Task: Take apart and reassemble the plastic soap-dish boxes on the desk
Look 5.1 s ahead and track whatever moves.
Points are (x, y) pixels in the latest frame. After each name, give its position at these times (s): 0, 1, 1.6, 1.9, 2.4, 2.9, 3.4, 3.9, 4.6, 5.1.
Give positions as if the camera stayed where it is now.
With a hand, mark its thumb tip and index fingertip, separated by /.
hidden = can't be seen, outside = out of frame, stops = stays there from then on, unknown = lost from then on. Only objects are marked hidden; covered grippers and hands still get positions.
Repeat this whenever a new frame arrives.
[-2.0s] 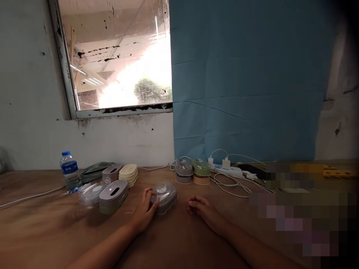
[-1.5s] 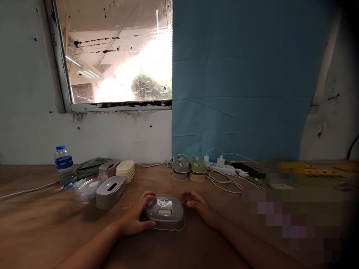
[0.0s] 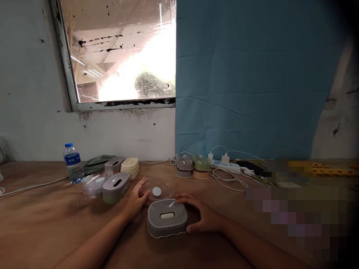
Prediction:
clear plastic soap-dish lid: (159, 192) (157, 180) (101, 176) (96, 181) stops
gray slotted soap-dish insert: (167, 217) (167, 216) (168, 216) (168, 216) (168, 216) (170, 210) (170, 210) (170, 212) (153, 191) (166, 199)
cream soap-dish base: (168, 234) (167, 234) (167, 234) (167, 234) (168, 235) (172, 226) (172, 223) (171, 226) (165, 226) (165, 228)
left hand: (151, 190)/(149, 180) (154, 195)/(160, 194) (99, 176)/(102, 173) (93, 183)/(95, 181) (98, 181)/(101, 177) (164, 232)/(168, 215) (163, 222)/(166, 213) (163, 224)/(165, 216) (142, 185)/(145, 184) (158, 206)/(158, 204)
right hand: (189, 234)/(176, 204) (188, 235)/(177, 211) (188, 236)/(177, 210) (188, 235)/(177, 210) (188, 235)/(177, 210) (187, 226)/(181, 206) (188, 226)/(180, 198) (190, 232)/(180, 197) (188, 232)/(178, 193) (185, 213)/(180, 192)

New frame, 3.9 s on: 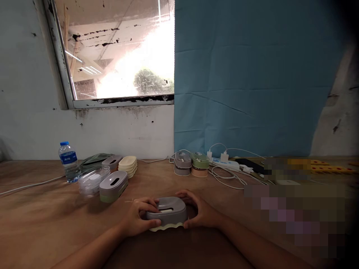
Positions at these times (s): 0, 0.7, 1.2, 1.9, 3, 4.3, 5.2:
gray slotted soap-dish insert: (167, 211) (150, 190) (163, 198) (179, 190) (181, 179) (113, 175) (114, 175)
cream soap-dish base: (167, 226) (162, 225) (161, 228) (162, 223) (160, 187) stops
left hand: (159, 224)/(162, 215) (139, 184)/(142, 182) (155, 205)/(155, 203) (150, 247)/(161, 212) (161, 199)/(163, 196) (107, 186)/(113, 179) (108, 192)/(114, 182)
right hand: (187, 231)/(178, 195) (185, 231)/(176, 191) (182, 212)/(177, 191) (185, 197)/(186, 194) (189, 189)/(188, 183) (184, 228)/(176, 230) (184, 228)/(176, 230)

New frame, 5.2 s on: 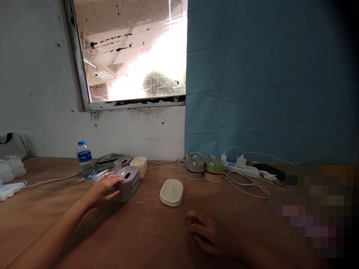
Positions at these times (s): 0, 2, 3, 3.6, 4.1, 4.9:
cream soap-dish base: (171, 192) (169, 173) stops
clear plastic soap-dish lid: (194, 158) (194, 158) (193, 159) (180, 203) (183, 228) (189, 203)
gray slotted soap-dish insert: (194, 164) (194, 164) (191, 165) (180, 210) (182, 235) (183, 243)
cream soap-dish base: hidden hidden hidden hidden (181, 253) (183, 242)
left hand: (120, 191)/(126, 182) (127, 193)/(135, 180) (130, 190)/(132, 175) (153, 227)/(158, 205) (174, 244)/(178, 212) (170, 230)/(168, 194)
right hand: (200, 236)/(190, 237) (171, 180)/(172, 175) (192, 170)/(190, 158) (201, 232)/(188, 202) outside/(192, 226) (205, 203)/(201, 200)

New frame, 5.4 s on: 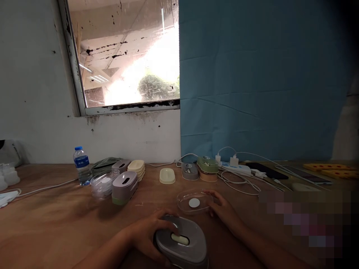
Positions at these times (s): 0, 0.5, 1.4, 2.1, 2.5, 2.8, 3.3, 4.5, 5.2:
clear plastic soap-dish lid: (194, 202) (191, 198) (176, 200) (147, 195) (146, 194) (145, 193) (150, 192) stops
gray slotted soap-dish insert: (181, 240) (178, 223) (186, 218) (185, 226) (186, 226) (187, 227) (192, 218) (155, 171) (150, 173)
cream soap-dish base: (181, 239) (177, 222) hidden (185, 225) (185, 225) (185, 225) (192, 218) (196, 224) (197, 188)
left hand: outside/(180, 236) (174, 255)/(177, 220) (182, 238)/(192, 233) (140, 208)/(147, 207) (141, 203)/(144, 205) (142, 205)/(144, 202) (180, 242)/(186, 225) (158, 174)/(156, 171) (168, 182)/(173, 180)
right hand: (205, 199)/(204, 192) (201, 205)/(196, 201) (195, 240)/(185, 236) (203, 243)/(187, 221) (203, 247)/(186, 213) (207, 248)/(188, 209) (206, 234)/(197, 194) (204, 228)/(193, 206) (215, 188)/(200, 188)

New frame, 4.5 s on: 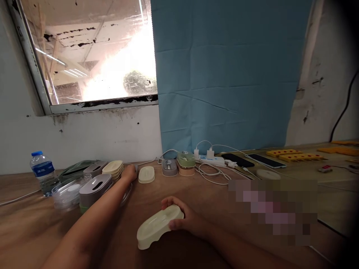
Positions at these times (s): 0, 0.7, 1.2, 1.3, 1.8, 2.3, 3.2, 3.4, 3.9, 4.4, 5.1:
clear plastic soap-dish lid: (127, 194) (127, 194) (115, 200) (112, 201) (114, 199) (118, 196) (119, 197) (116, 199) stops
cream soap-dish base: (160, 226) (169, 186) (148, 170) (147, 167) (143, 169) stops
clear plastic soap-dish lid: (169, 165) (169, 165) (169, 165) (169, 165) (169, 165) (169, 165) (164, 179) (156, 217) (155, 228) (162, 207) (135, 177)
gray slotted soap-dish insert: (169, 170) (169, 170) (169, 170) (169, 170) (169, 170) (169, 170) (162, 185) (153, 225) (153, 236) (153, 251) (156, 246)
cream soap-dish base: hidden hidden hidden hidden hidden hidden hidden hidden (151, 237) (152, 253) (155, 250)
left hand: (137, 173)/(135, 170) (147, 181)/(152, 178) (126, 198)/(131, 191) (122, 208)/(127, 198) (120, 207)/(124, 201) (122, 205)/(125, 201) (119, 202)/(123, 197) (133, 225)/(139, 207) (140, 242)/(147, 215) (140, 212)/(142, 200) outside/(152, 264)
right hand: (171, 228)/(164, 205) (186, 183)/(173, 185) (148, 180)/(153, 180) (143, 174)/(147, 174) (143, 173)/(145, 170) (141, 177)/(143, 169) (168, 197)/(165, 184) (174, 248)/(161, 227) (174, 251)/(164, 203) (174, 198)/(173, 196) (140, 186)/(141, 184)

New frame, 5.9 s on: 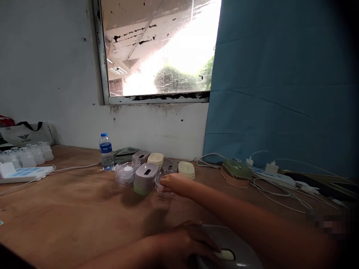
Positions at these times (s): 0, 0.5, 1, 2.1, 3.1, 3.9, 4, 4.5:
gray slotted soap-dish insert: (225, 252) (224, 252) (228, 256) (230, 231) (215, 225) (181, 155) (175, 157) (173, 163)
cream soap-dish base: (225, 255) (224, 254) (226, 256) (232, 252) (244, 255) (244, 236) (245, 237) (241, 234)
left hand: outside outside outside (216, 227)/(216, 224) (222, 261)/(209, 235) (184, 161)/(182, 158) (180, 160)/(178, 158) (178, 167)/(176, 167)
right hand: (161, 190)/(165, 188) (166, 194)/(165, 192) (168, 198)/(166, 193) (255, 265)/(231, 208) outside/(249, 245) outside/(259, 239) outside/(259, 239) (266, 267)/(257, 237)

